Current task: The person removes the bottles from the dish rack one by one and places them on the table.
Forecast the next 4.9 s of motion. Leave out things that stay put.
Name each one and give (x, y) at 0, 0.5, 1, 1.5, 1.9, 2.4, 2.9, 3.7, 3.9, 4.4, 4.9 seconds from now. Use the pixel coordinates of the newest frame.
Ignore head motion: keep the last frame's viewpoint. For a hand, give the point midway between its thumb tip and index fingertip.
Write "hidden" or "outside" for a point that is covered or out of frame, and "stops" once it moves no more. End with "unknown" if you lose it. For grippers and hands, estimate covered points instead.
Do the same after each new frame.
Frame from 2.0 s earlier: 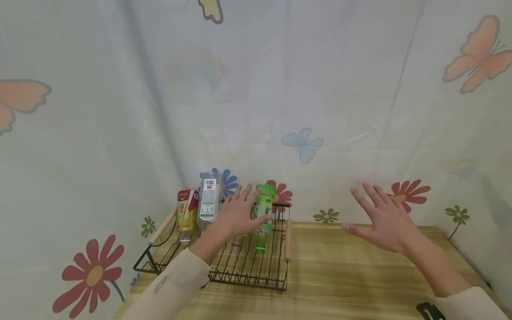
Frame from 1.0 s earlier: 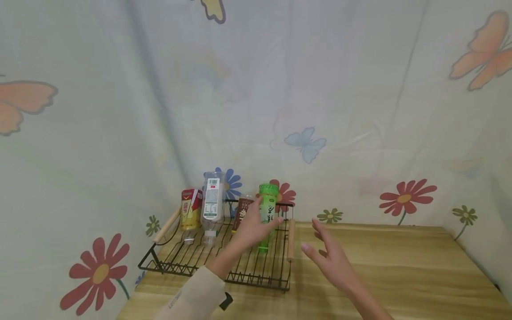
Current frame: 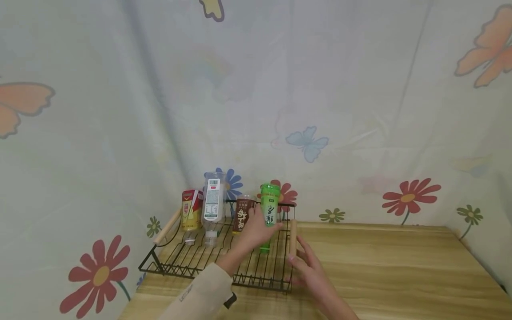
green tea bottle: (269, 213) (269, 214) (275, 214) (276, 213) (276, 208) (276, 198) (296, 201) (320, 222) (319, 226) (320, 230) (320, 232)
left hand: (268, 208) (270, 210) (271, 215) (273, 219) (269, 213) (269, 202) (283, 209) (302, 223) (306, 225) (309, 229) (310, 232)
right hand: (288, 242) (288, 242) (288, 242) (288, 242) (288, 242) (308, 236) (331, 214) (320, 216) (317, 222) (316, 229) (315, 232)

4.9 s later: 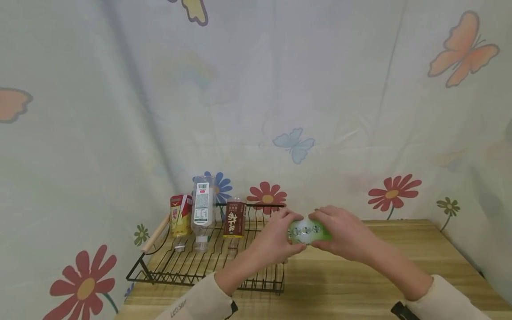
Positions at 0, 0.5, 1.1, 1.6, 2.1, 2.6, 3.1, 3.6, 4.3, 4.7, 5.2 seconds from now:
green tea bottle: (310, 231) (309, 230) (324, 227) (358, 208) (397, 197) (419, 203) (431, 204) (435, 216) (436, 225) stops
left hand: (299, 231) (300, 229) (277, 213) (243, 200) (232, 202) (229, 211) (232, 216) stops
right hand: (305, 231) (304, 230) (320, 226) (356, 209) (389, 201) (406, 201) (419, 202) (428, 208) (430, 219) (430, 222) (428, 223)

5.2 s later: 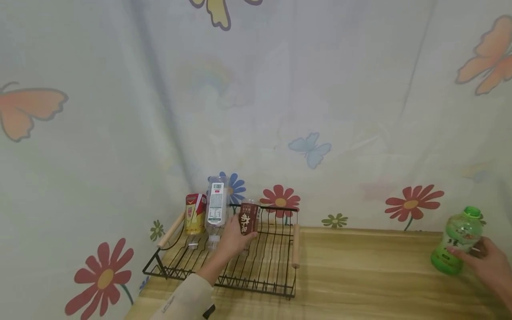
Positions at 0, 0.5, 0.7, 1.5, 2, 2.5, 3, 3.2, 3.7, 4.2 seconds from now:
brown-labeled bottle: (247, 225) (247, 224) (247, 224) (248, 221) (248, 221) (248, 221) (249, 220) (248, 220) (249, 218) (255, 210)
left hand: (243, 220) (243, 219) (244, 219) (243, 218) (244, 218) (243, 218) (244, 218) (244, 218) (245, 216) (251, 211)
right hand: (450, 235) (449, 237) (449, 237) (447, 238) (448, 238) (447, 239) (460, 232) (466, 228) (479, 212) unknown

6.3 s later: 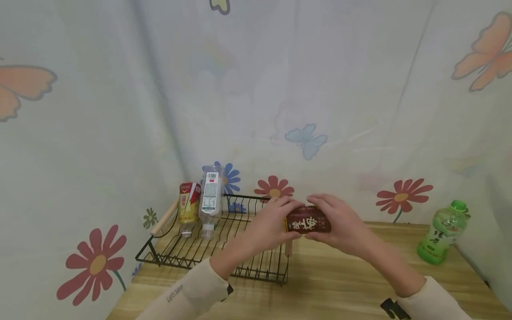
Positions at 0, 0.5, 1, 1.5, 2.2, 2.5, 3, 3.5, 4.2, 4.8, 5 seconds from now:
brown-labeled bottle: (303, 220) (304, 222) (304, 223) (305, 223) (305, 224) (310, 223) (324, 213) (346, 202) (372, 190) (390, 191) (394, 192)
left hand: (297, 218) (297, 221) (298, 222) (298, 222) (298, 223) (295, 220) (274, 209) (246, 198) (216, 191) (211, 194) (211, 195)
right hand: (300, 217) (301, 221) (302, 223) (302, 222) (303, 224) (309, 222) (323, 213) (342, 204) (363, 195) (379, 194) (383, 195)

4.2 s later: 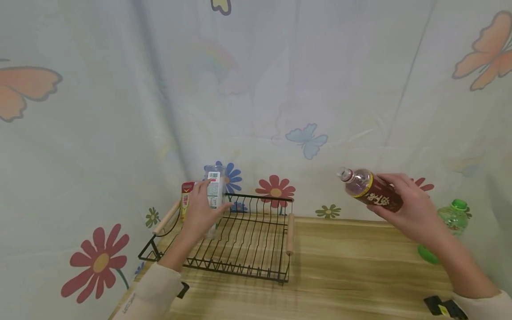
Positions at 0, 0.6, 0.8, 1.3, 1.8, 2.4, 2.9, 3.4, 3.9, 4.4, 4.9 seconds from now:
brown-labeled bottle: (372, 189) (393, 189) (397, 190) (398, 199) (397, 208) (398, 223) (398, 231) (397, 232) (399, 235) stops
left hand: (217, 190) (213, 194) (212, 194) (210, 197) stops
right hand: (363, 194) (380, 193) (383, 194) (388, 200) (389, 209) (393, 224) (394, 228) stops

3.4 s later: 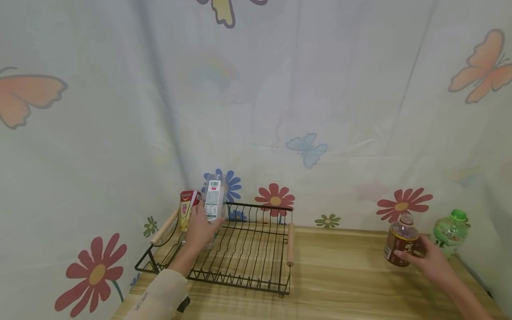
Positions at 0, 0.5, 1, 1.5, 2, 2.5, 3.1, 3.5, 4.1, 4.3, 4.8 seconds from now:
clear bottle with white label: (214, 205) (214, 205) (214, 206) (214, 205) (214, 206) (216, 205) (223, 198) (242, 196) (264, 206) (272, 212) (288, 222)
left hand: (210, 207) (209, 207) (210, 207) (211, 208) (210, 209) (210, 208) (217, 200) (233, 202) (249, 213) (255, 217) (268, 223)

